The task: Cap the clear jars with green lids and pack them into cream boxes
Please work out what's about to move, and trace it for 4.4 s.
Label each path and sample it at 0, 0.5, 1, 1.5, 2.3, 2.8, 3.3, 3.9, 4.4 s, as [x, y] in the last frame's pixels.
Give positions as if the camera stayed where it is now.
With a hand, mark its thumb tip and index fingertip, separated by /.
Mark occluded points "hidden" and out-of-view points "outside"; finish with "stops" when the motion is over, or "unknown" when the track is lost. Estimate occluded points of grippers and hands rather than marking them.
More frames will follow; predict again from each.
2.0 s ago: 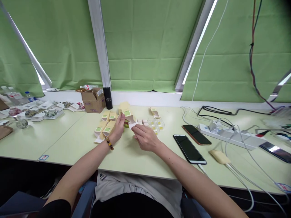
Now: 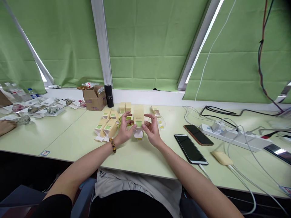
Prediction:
left hand: [138, 125]/[130, 112] [134, 121]/[135, 118] [137, 124]/[135, 115] [137, 122]/[136, 116] [138, 123]/[137, 117] [140, 132]/[138, 114] [136, 124]/[134, 116] stops
right hand: [142, 124]/[146, 116] [144, 123]/[141, 117] [143, 124]/[141, 117] [143, 122]/[141, 116] [141, 122]/[141, 117] [142, 121]/[143, 115] [141, 124]/[140, 117] stops

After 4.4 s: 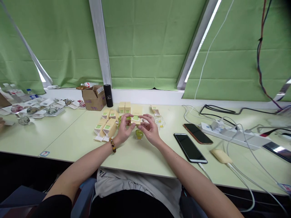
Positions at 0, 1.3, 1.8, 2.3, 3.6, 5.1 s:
cream box with green label: [136, 118] [136, 117] [135, 112] [128, 112] hidden [137, 132]
clear jar with green lid: [139, 134] [139, 134] [139, 134] [139, 134] [148, 118] [142, 120]
left hand: [136, 123]/[133, 117] [136, 123]/[133, 119] [135, 122]/[133, 113] [131, 118]/[126, 112] unknown
right hand: [138, 125]/[139, 117] [139, 123]/[138, 118] [138, 125]/[138, 114] [138, 128]/[134, 121] [148, 119]/[148, 115] [143, 121]/[141, 115]

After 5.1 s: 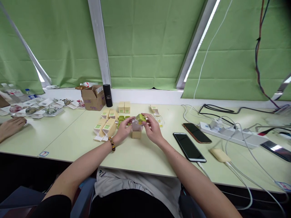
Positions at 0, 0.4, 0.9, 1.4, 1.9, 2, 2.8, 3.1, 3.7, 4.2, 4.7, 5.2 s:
clear jar with green lid: [141, 119] [140, 122] [137, 127] [137, 128] [136, 129] [136, 130] [136, 131] [136, 131] hidden hidden hidden hidden
left hand: [133, 125]/[135, 118] [131, 126]/[135, 117] [131, 126]/[135, 117] [131, 126]/[135, 117] [131, 126]/[135, 117] [131, 126]/[135, 117] [134, 125]/[135, 118] [135, 126]/[132, 120] [134, 127]/[134, 122] [134, 128]/[134, 126] [135, 129]/[135, 128] [132, 130]/[133, 131]
right hand: [143, 121]/[140, 115] [141, 124]/[141, 119] [139, 129]/[139, 126] [139, 126]/[137, 128] [138, 127]/[136, 129] [139, 126]/[136, 127] [141, 126]/[143, 120] [140, 125]/[142, 121] [139, 126]/[140, 122] [141, 128]/[139, 127] [140, 129]/[140, 129] [141, 131]/[140, 131]

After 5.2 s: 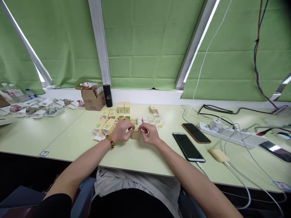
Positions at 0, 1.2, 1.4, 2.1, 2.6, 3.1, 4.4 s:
cream box with green label: [136, 133] [136, 131] [139, 131] [138, 131] [138, 131] [138, 130] [133, 109]
small white tube: hidden hidden hidden [146, 122] [147, 122] [158, 116] [144, 123]
left hand: [132, 130]/[133, 131] [129, 126]/[133, 126] [127, 124]/[131, 126] [129, 127]/[132, 130] [129, 126]/[132, 128] [134, 131]/[138, 121] [135, 111]/[135, 108]
right hand: [141, 131]/[140, 131] [144, 133]/[141, 126] [148, 131]/[144, 124] [148, 128]/[144, 122] [148, 123]/[146, 120] [155, 119]/[155, 117] [144, 125]/[142, 123]

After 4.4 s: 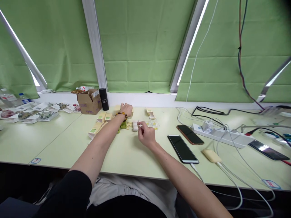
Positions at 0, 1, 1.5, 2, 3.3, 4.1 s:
green lid: hidden hidden hidden hidden [117, 129] [136, 124]
small white tube: [140, 126] [136, 127] [136, 128] [136, 128] [131, 139] [135, 131]
left hand: [131, 114]/[132, 111] [135, 119]/[134, 117] unknown
right hand: [140, 128]/[137, 126] [138, 129]/[135, 127] [137, 130]/[134, 128] [137, 130]/[133, 128] [131, 141]/[129, 139] [133, 130]/[137, 120]

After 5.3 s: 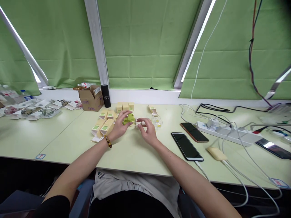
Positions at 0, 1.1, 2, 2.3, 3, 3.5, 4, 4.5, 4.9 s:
green lid: [130, 118] [128, 116] [134, 122] [135, 122] [137, 124] [136, 124] [136, 125] [134, 122] [136, 123]
left hand: [133, 121]/[133, 113] [126, 115]/[129, 117] [132, 120]/[136, 119] [134, 121]/[138, 119] [135, 124]/[139, 120] [136, 125]/[139, 121] [137, 127]/[138, 122] [135, 123]/[134, 118] [137, 125]/[134, 118]
right hand: [139, 124]/[136, 120] [131, 135]/[127, 137] [139, 122]/[140, 120] [140, 123]/[139, 122] [139, 124]/[136, 125] [139, 124]/[136, 126] [137, 126]/[135, 128] [139, 126]/[136, 121] [136, 127]/[136, 120]

